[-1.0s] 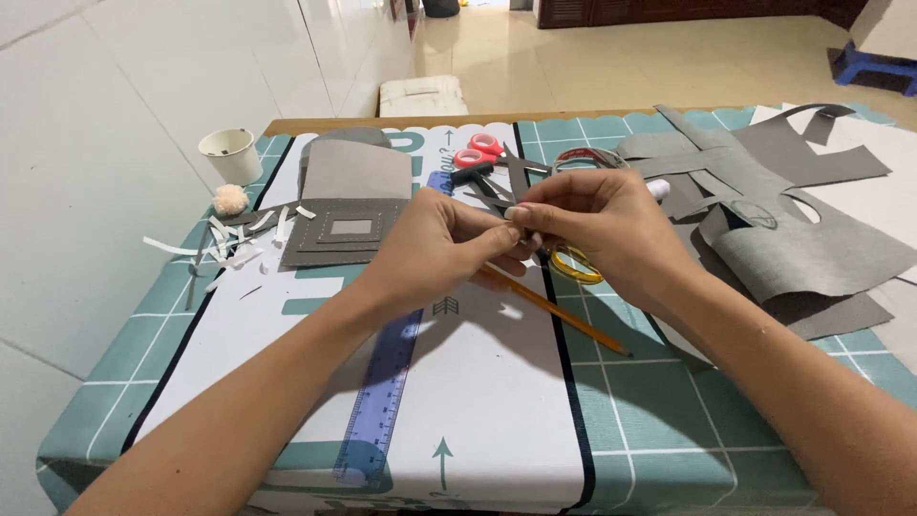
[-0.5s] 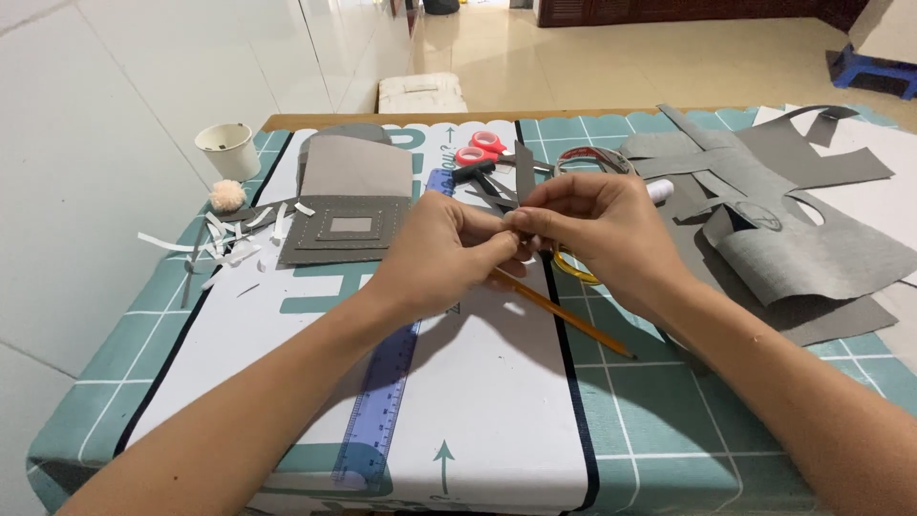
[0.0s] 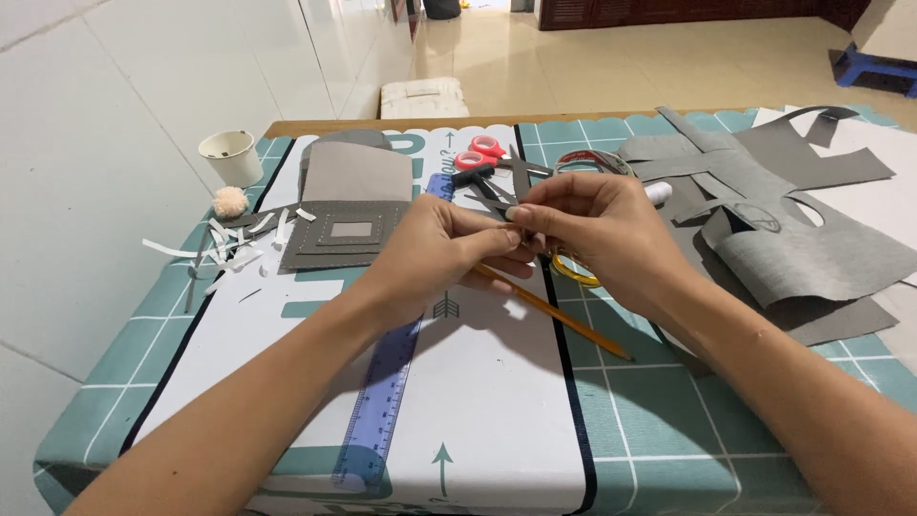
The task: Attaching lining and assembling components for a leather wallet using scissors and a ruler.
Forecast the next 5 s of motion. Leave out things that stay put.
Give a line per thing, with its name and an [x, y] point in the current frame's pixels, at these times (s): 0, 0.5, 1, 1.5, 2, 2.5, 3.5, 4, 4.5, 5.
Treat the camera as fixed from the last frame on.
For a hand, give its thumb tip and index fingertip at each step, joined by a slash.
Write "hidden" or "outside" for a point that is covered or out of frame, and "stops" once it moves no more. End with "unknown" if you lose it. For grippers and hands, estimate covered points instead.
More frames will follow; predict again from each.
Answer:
small grey square wallet panel: [520, 182] [520, 189] [529, 191] [531, 187] [530, 166] [524, 191] [543, 188] [549, 184] [548, 171] [542, 180]
left hand: [522, 241]/[536, 229] [520, 250]/[528, 238] [431, 185]/[428, 180] [229, 187]/[224, 172] [509, 191]/[483, 142] [495, 223]/[480, 158] [508, 203]/[496, 159] [509, 200]/[507, 156] [446, 131]/[484, 128] [492, 174]/[493, 159]
right hand: [519, 217]/[514, 203] [519, 222]/[515, 193] [552, 201]/[567, 142] [554, 203]/[524, 168] [535, 186]/[572, 90] [523, 187]/[535, 141] [515, 199]/[520, 182] [532, 192]/[533, 171] [530, 186]/[526, 167] [520, 197]/[519, 179]

